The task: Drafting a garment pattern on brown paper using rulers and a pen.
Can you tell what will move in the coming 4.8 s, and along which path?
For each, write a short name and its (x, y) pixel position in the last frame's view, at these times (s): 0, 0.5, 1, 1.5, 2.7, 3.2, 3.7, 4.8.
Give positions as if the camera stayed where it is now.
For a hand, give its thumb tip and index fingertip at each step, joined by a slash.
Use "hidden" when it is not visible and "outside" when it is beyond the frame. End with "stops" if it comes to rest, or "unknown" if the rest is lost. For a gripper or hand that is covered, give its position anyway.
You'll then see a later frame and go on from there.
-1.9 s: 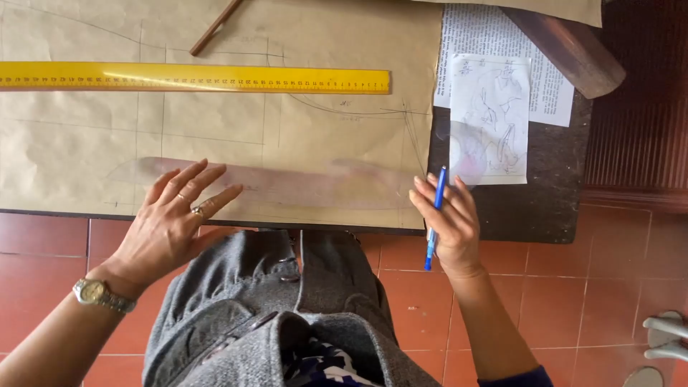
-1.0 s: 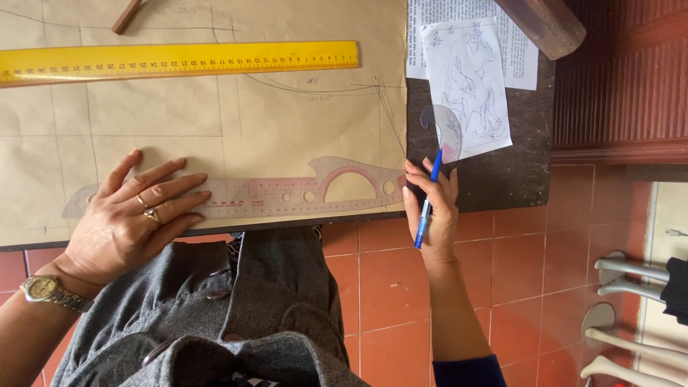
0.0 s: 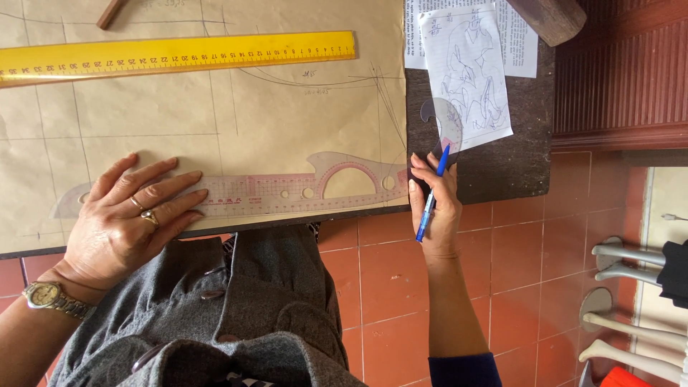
translucent pink curved ruler: (275, 192) (274, 194) (274, 194) (273, 195) (273, 196) (273, 196) (276, 201) (320, 210)
left hand: (195, 210)/(202, 192) (194, 211)/(202, 193) (195, 213)/(202, 192) (194, 212)/(201, 194) (196, 214)/(202, 196) (195, 215)/(201, 196) (262, 184)/(308, 180) (311, 180)/(357, 199)

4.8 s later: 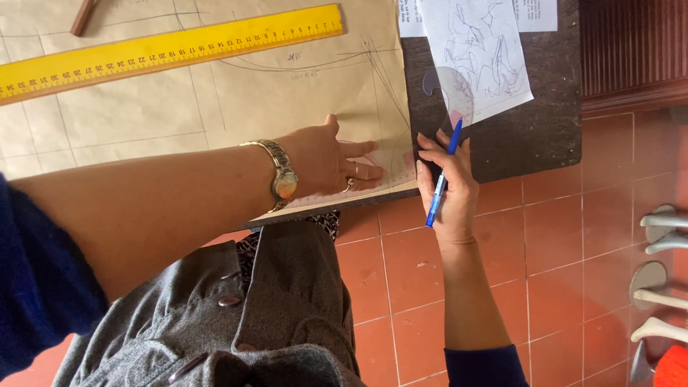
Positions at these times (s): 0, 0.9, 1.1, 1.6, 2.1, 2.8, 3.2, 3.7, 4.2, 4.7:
translucent pink curved ruler: (323, 200) (273, 188) (272, 188) (273, 189) (272, 189) (275, 187) (273, 191) (284, 200) (363, 167) (382, 163)
blue ballpoint pen: (444, 173) (442, 171) (443, 171) (444, 172) (444, 172) (446, 171) (444, 173) (445, 173) (448, 172) (437, 238)
left hand: (311, 169)/(363, 185) (261, 207)/(260, 191) (257, 206)/(260, 191) (255, 206)/(261, 191) (255, 205)/(261, 191) (257, 203)/(263, 189) (245, 201)/(267, 191) (292, 186)/(354, 191) (295, 176)/(357, 192) (312, 183)/(372, 192)
right hand: (418, 161)/(421, 158) (417, 159)/(417, 154) (418, 160)/(417, 155) (418, 160)/(418, 157) (418, 161)/(419, 156) (419, 158)/(419, 155) (422, 162)/(420, 158) (423, 161)/(421, 159) (424, 160)/(422, 150) (422, 219)/(417, 208)

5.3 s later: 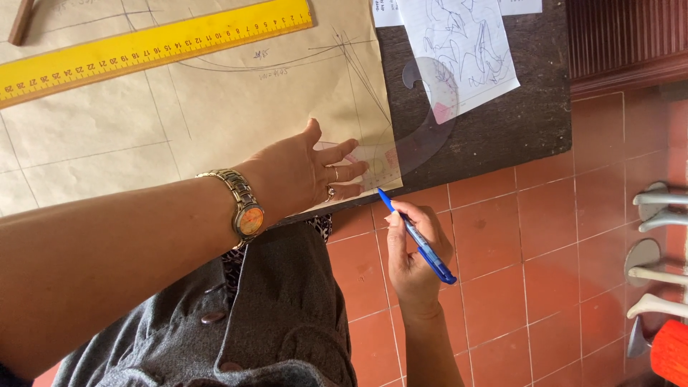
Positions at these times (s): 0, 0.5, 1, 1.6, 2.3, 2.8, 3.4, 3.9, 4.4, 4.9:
translucent pink curved ruler: (365, 159) (364, 161) (359, 161) (359, 161) (237, 198) hidden hidden hidden hidden hidden
blue ballpoint pen: (416, 235) (409, 236) (389, 244) (320, 266) (468, 262) (516, 271) (410, 228) (413, 156) (419, 153) (421, 153)
left hand: (288, 186)/(353, 192) (292, 183)/(353, 191) (288, 184)/(355, 189) (294, 190)/(356, 188) (229, 219)/(207, 165) unknown
right hand: (397, 216)/(395, 205) (386, 216)/(381, 209) (369, 224)/(361, 215) (297, 246)/(286, 234) (444, 241)/(435, 223) (495, 245)/(485, 225) (393, 219)/(376, 213) (386, 186)/(381, 146) (391, 189)/(389, 145) (393, 189)/(391, 147)

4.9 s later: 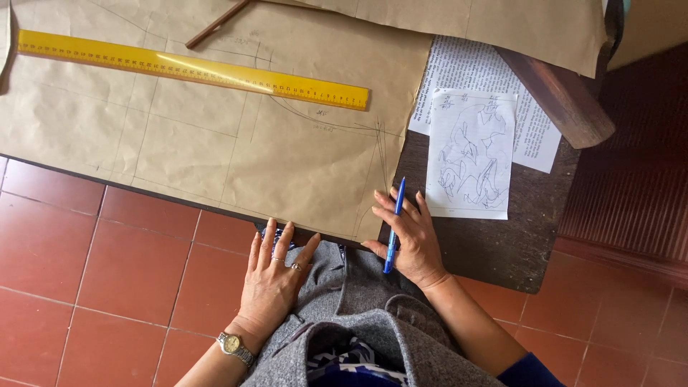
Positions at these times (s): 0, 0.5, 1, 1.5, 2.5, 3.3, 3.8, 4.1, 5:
blue ballpoint pen: (394, 226) (395, 225) (395, 225) (395, 226) (386, 224) (367, 202) (415, 226) stops
left hand: (309, 263)/(319, 237) (304, 263)/(313, 236) (303, 261)/(303, 229) (291, 257)/(297, 232) (96, 167)/(100, 138) (103, 134)/(106, 112) (94, 125)/(100, 105) (90, 125)/(97, 105) (87, 124)/(97, 106)
right hand: (364, 241)/(374, 210) (363, 241)/(374, 212) (363, 241)/(373, 211) (362, 242)/(372, 212) (371, 209)/(383, 198) (354, 194)/(359, 177) (403, 212)/(411, 205) (403, 209)/(411, 205) (400, 207)/(412, 206)

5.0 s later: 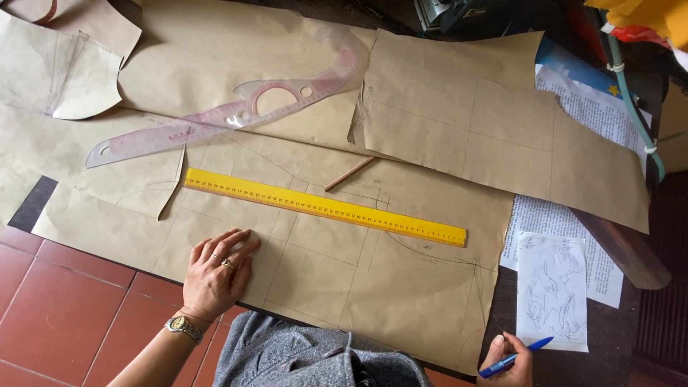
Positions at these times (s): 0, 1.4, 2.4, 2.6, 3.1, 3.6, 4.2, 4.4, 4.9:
translucent pink curved ruler: (229, 117) (229, 117) (229, 117) (229, 117) (229, 117) (229, 117) (229, 117) (224, 123) (212, 121)
blue ballpoint pen: (516, 357) (515, 357) (514, 356) (514, 355) (526, 345) (493, 294) (404, 277) (379, 267) (349, 241)
left hand: (246, 256)/(258, 242) (247, 256)/(258, 242) (246, 256)/(257, 242) (246, 255)/(257, 242) (245, 258)/(254, 242) (244, 256)/(253, 239) (165, 185)/(164, 159) (165, 170)/(154, 136) (124, 138)/(93, 95)
right hand: (499, 337)/(506, 334) (500, 339)/(505, 335) (499, 336)/(503, 335) (499, 335)/(504, 336) (502, 334)/(503, 331) (484, 285)/(470, 276) (385, 271)/(379, 269) (359, 265)/(355, 262) (326, 252)/(323, 252)

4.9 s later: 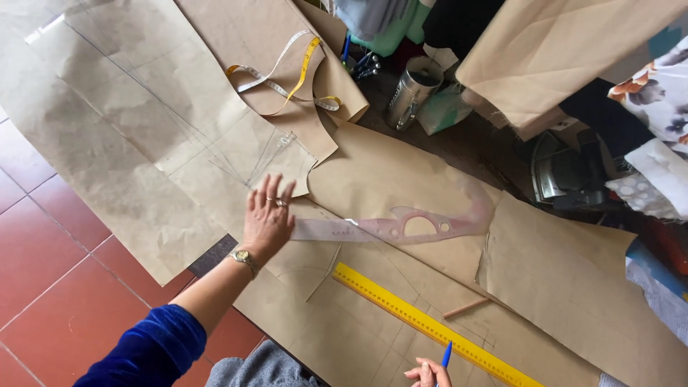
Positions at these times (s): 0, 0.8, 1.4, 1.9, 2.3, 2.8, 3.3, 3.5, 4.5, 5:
translucent pink curved ruler: (376, 230) (376, 230) (380, 231) (412, 208) (403, 186) stops
blue ballpoint pen: (445, 361) (404, 329) (391, 235) (428, 211) (451, 216) (461, 315) (476, 317) (478, 322) (510, 339) (514, 369)
yellow straight ruler: (432, 328) (432, 328) (432, 328) (432, 328) (432, 328) (432, 328) (432, 328) (432, 328) (432, 328) (440, 310)
brown wooden stick: (466, 307) (466, 307) (466, 307) (466, 307) (466, 307) (466, 307) (463, 308) (455, 312) (486, 320) (486, 320)
long cut paper bodice pattern with darts: (183, 129) (187, 138) (237, 156) (258, 170) (280, 184) (322, 212) (320, 232) (306, 246) (286, 251) (271, 250)
left hand: (296, 217)/(293, 181) (250, 179)/(208, 151) (192, 169)/(183, 175) unknown
right hand: (423, 365)/(414, 361) (380, 322)/(381, 313) (392, 246)/(381, 226) (426, 206)/(416, 203) (441, 209)/(439, 198) (443, 300)/(446, 294) (460, 315)/(462, 302) (462, 324)/(461, 310) (481, 340)/(492, 330) (488, 370)/(503, 375)

